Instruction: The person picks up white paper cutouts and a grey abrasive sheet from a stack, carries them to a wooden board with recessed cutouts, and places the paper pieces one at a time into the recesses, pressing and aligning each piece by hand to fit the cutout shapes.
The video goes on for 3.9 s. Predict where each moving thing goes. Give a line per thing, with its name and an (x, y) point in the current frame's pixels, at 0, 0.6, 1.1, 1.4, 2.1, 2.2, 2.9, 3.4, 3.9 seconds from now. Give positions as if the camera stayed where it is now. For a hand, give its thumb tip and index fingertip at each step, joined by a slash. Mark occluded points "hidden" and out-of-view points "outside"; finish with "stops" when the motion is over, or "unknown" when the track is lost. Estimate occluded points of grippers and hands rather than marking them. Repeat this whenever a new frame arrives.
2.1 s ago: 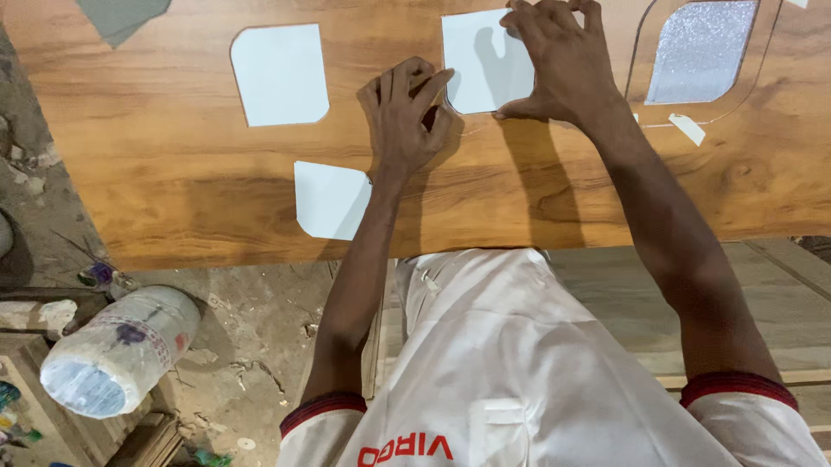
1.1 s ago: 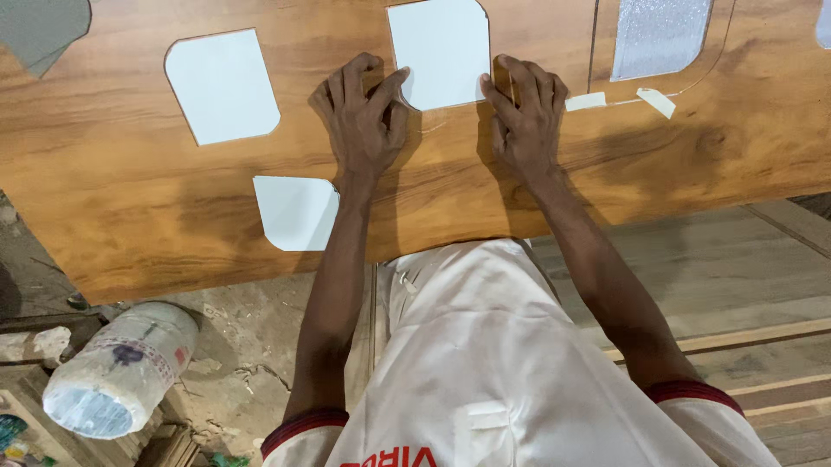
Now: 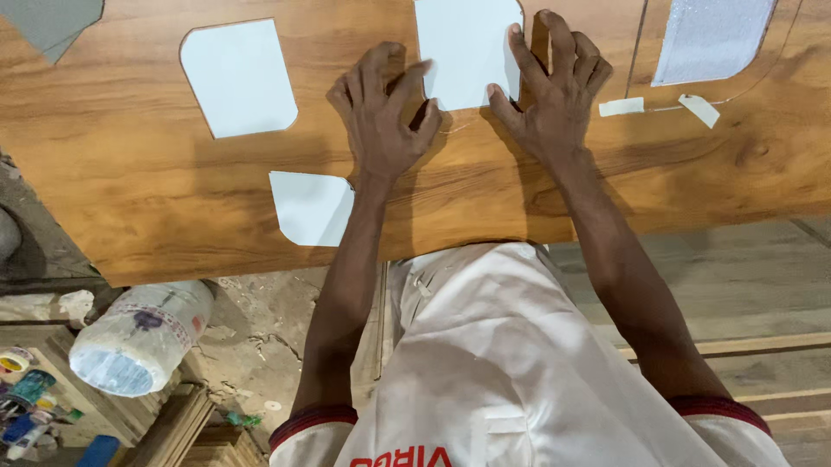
left hand: (433, 102)/(424, 67) (421, 55)/(418, 7) (421, 54)/(414, 12) (423, 52)/(415, 11) (441, 61)/(423, 15) (443, 60)/(423, 20) (435, 60)/(421, 20) (408, 58)/(394, 16) (414, 81)/(411, 47)
right hand: (494, 87)/(515, 34) (533, 118)/(514, 100) (527, 118)/(510, 99) (528, 119)/(511, 98) (506, 123)/(505, 97) (498, 128)/(497, 102) (501, 133)/(495, 105) (543, 123)/(549, 87) (520, 123)/(528, 91)

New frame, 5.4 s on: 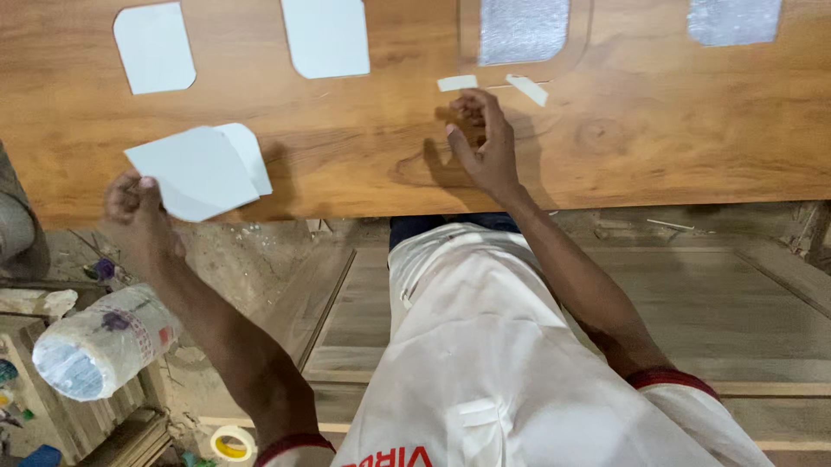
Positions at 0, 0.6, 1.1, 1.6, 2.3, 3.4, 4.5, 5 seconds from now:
white paper cutout: (192, 173) (482, 108) (509, 91) (529, 50) (528, 37) (528, 33) (529, 35) (529, 27)
left hand: (150, 174)/(140, 170) (450, 111)/(430, 78) (492, 68)/(472, 39) (470, 88)/(461, 72) (485, 92)/(482, 72) (487, 87)/(485, 65) stops
right hand: (449, 125)/(461, 88) (489, 146)/(543, 81) (553, 122)/(556, 113) (567, 74)/(570, 70) (566, 67)/(572, 66) (536, 74)/(564, 42) (551, 82)/(573, 51) (548, 78)/(573, 45)

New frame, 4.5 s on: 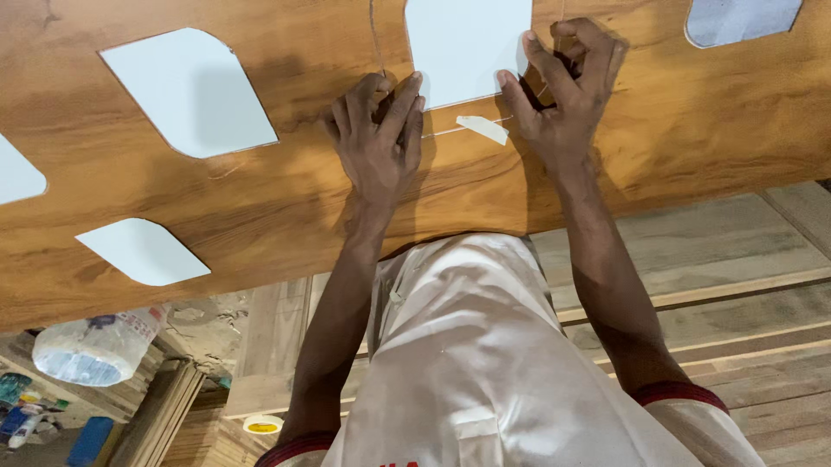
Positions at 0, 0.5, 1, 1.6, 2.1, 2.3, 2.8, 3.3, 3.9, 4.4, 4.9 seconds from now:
white paper cutout: (467, 45) (466, 41) (465, 34) (466, 35) (466, 47) (467, 45) (461, 4) stops
white paper cutout: hidden hidden hidden hidden hidden hidden hidden (155, 197) (233, 189) (487, 89) (511, 74)
white paper cutout: hidden hidden hidden hidden hidden hidden hidden (173, 240) (292, 190) (654, 97) outside
left hand: (419, 102)/(417, 77) (418, 100)/(414, 76) (419, 100)/(415, 75) (419, 100)/(417, 75) (418, 100)/(417, 77) (421, 98)/(418, 73) (405, 100)/(386, 68) (208, 194)/(116, 218) (220, 206)/(207, 203) (468, 112)/(446, 108) (482, 93)/(463, 83)
right hand: (501, 78)/(525, 43) (497, 77)/(525, 37) (482, 65)/outside (481, 67)/outside (554, 49)/(553, 7) (523, 59)/(527, 28) (545, 45)/outside outside (543, 33)/outside (586, 65)/(576, 62) outside

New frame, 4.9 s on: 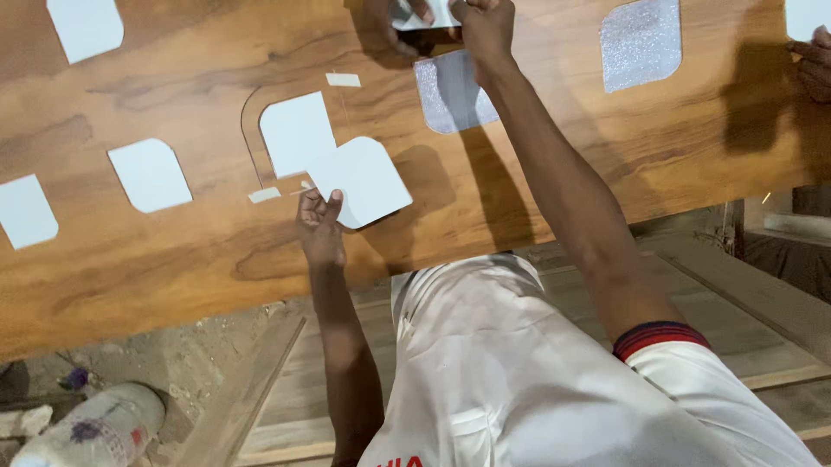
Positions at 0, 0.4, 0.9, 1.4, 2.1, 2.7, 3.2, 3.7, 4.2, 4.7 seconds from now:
white paper cutout: (361, 182) (377, 147) (410, 159) (458, 184) (467, 98) (470, 101) (470, 106) (472, 109) (472, 110) (474, 116)
white paper cutout: (426, 13) (506, 23) (626, 37) stops
left hand: (339, 192)/(329, 188) (358, 168)/(348, 161) (397, 165)/(397, 154) (442, 186)/(446, 177) (436, 134)/(426, 106) (446, 137)/(436, 112) (445, 137)/(436, 113) (445, 139)/(437, 115) (433, 126)/(429, 104) (432, 110)/(429, 108)
right hand: outside/(456, 6) (409, 140)/(436, 72) (429, 177)/(443, 130) (466, 228)/(481, 170) (486, 146)/(499, 85) (488, 147)/(504, 87) (499, 136)/(512, 79) (526, 138)/(513, 102) (525, 137)/(510, 105) (509, 152)/(509, 130)

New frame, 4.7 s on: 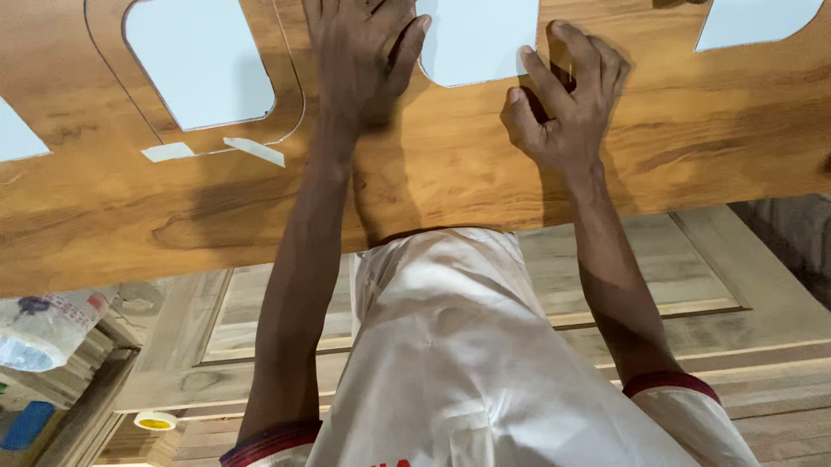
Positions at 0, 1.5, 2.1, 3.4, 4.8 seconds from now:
white paper cutout: (478, 34) (470, 22) (469, 19) (489, 19) (483, 15)
left hand: (415, 20)/(410, 12) (426, 30)/outside (422, 37)/outside (425, 22)/outside (429, 21)/outside
right hand: (515, 91)/(523, 58) (544, 102)/(524, 75) (538, 96)/(516, 73) (558, 94)/(540, 60) (555, 91)/(533, 67)

